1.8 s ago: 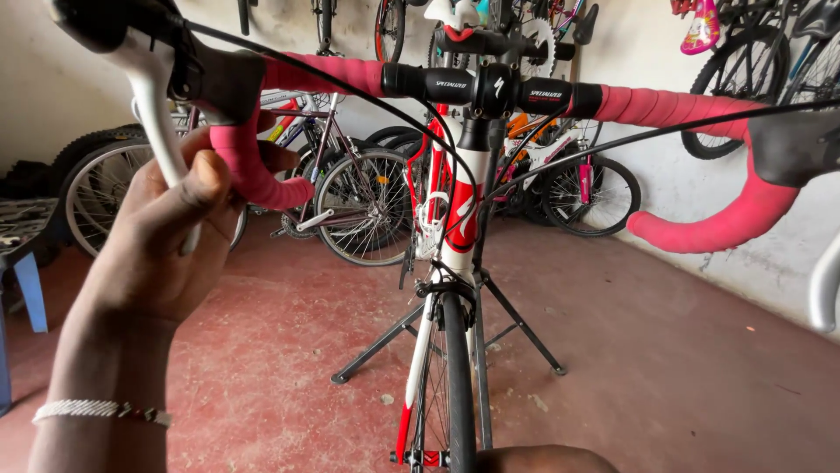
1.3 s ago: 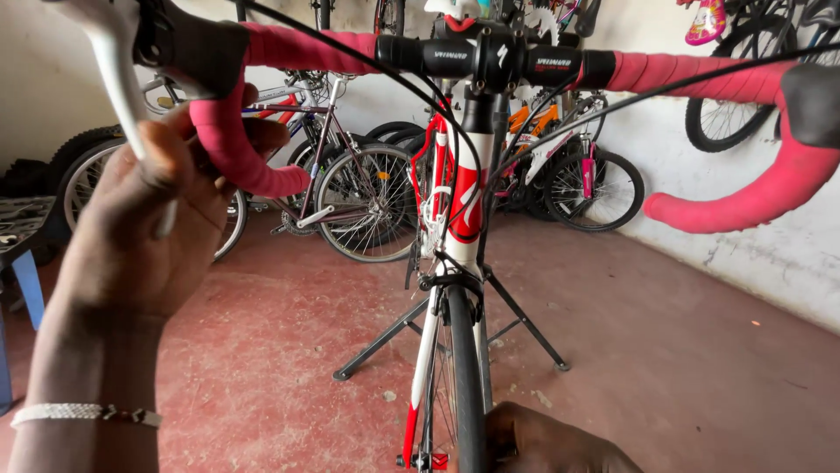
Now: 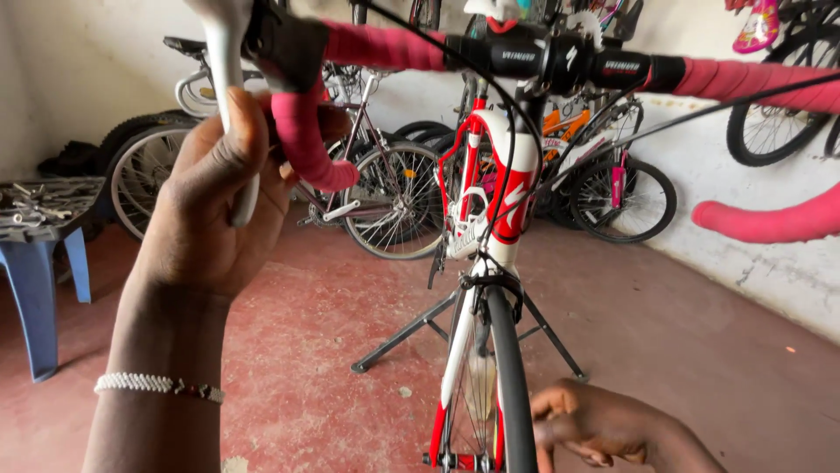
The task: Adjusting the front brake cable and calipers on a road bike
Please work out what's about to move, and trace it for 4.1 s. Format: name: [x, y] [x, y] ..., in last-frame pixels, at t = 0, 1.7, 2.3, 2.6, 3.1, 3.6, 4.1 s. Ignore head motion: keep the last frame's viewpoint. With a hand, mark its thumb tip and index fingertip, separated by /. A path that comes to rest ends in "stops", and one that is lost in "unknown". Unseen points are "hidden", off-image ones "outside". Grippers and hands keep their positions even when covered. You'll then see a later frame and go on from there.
left hand: [243, 98]/[305, 156] [232, 68]/[302, 115] [250, 86]/[296, 130] [268, 100]/[296, 132] [313, 98]/[322, 143] [344, 118]/[332, 107] [348, 113]/[314, 118]

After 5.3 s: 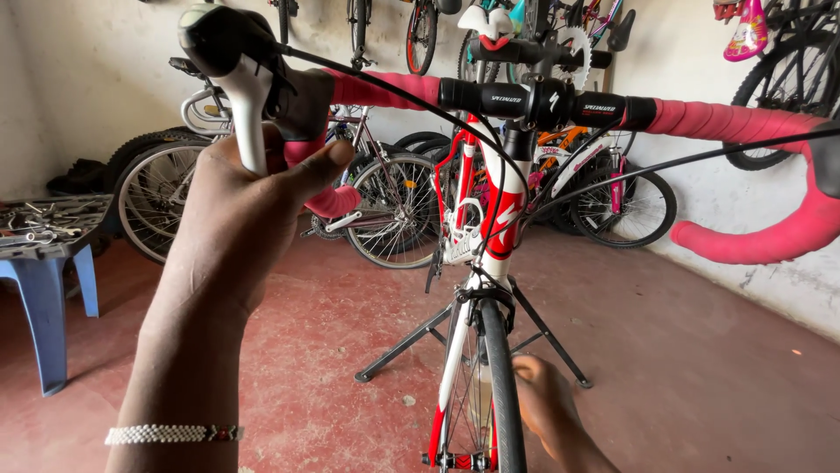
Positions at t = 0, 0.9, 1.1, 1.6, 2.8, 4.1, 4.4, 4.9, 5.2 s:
folding hex key multi-tool: hidden hidden hidden hidden hidden [511, 352] [496, 327] [482, 324] [491, 330]
left hand: [348, 153]/[332, 163] [319, 130]/[321, 192] [303, 124]/[319, 191] [305, 131]/[312, 200] [347, 148]/[323, 160] [502, 361]/[500, 355] [496, 342]/[488, 336] [480, 348]/[470, 324] [483, 348]/[477, 322]

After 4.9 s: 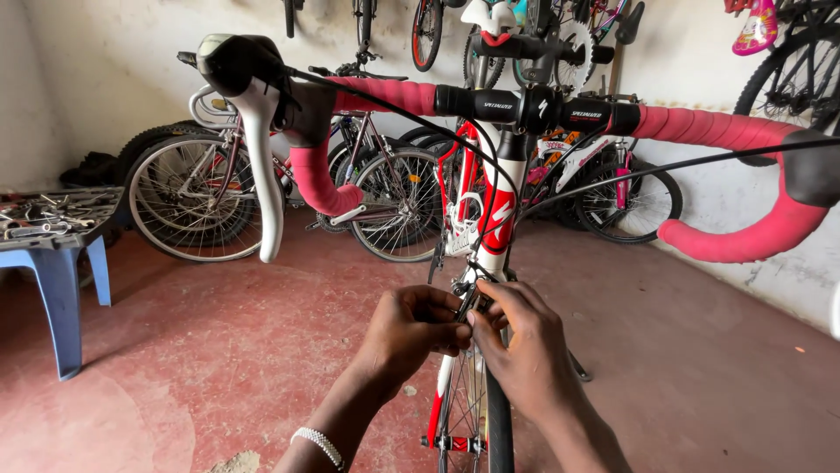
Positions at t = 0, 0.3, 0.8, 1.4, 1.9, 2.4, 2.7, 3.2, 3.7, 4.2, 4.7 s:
folding hex key multi-tool: [470, 307] [479, 313] [471, 321] [486, 326] [468, 320] [456, 321] [431, 297] [445, 276] [445, 284] hidden hidden
left hand: [468, 330]/[460, 308] [471, 330]/[467, 306] [467, 340]/[474, 319] [473, 353]/[479, 321] [483, 342]/[485, 334] [466, 300]/[474, 313] [432, 276]/[447, 288] [441, 272]/[450, 281] [439, 274]/[438, 296] [444, 270]/[453, 287] [455, 284]/[439, 283]
right hand: [475, 313]/[477, 279] [496, 295]/[486, 278] [482, 302]/[476, 295] [499, 292]/[495, 287] [477, 305]/[469, 301] [487, 300]/[473, 293] [488, 308]/[501, 305] [480, 318]/[501, 323] stops

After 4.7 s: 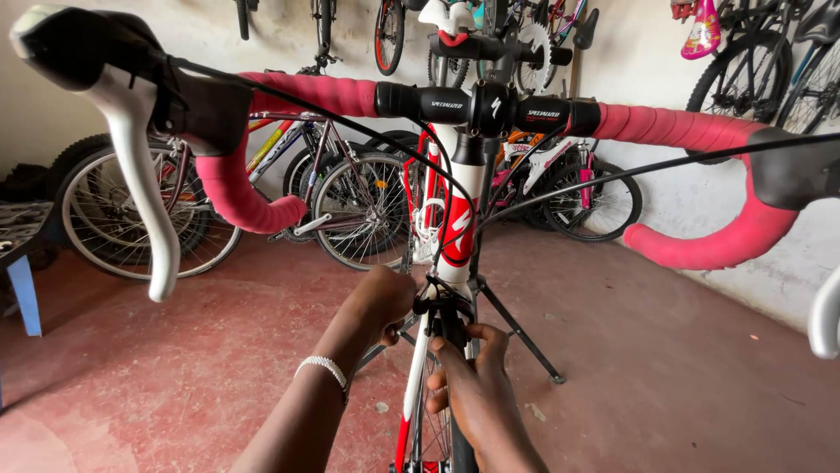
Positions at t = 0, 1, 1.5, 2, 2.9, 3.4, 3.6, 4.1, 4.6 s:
red and white road bike: [454, 256] [457, 256] [456, 257] [454, 251] [443, 262] [428, 253] [421, 246] [403, 256] [404, 256]
folding hex key multi-tool: hidden hidden hidden hidden [523, 348] [484, 357] [468, 360] [428, 368] [453, 292]
left hand: [415, 297]/[398, 298] [416, 278]/[410, 310] [388, 285]/[394, 280] [440, 263]/[462, 262] [427, 415]/[425, 313] [372, 378]/[397, 316] [341, 352]/[373, 292] [406, 325]/[383, 309] [402, 320]/[365, 274]
right hand: [437, 339]/[461, 338] [435, 343]/[441, 357] [433, 343]/[440, 358] [445, 332]/[437, 320] [518, 342]/[504, 350] [472, 358]/[463, 352] [443, 362]/[432, 372] [408, 364]/[404, 377] [436, 291]/[433, 284]

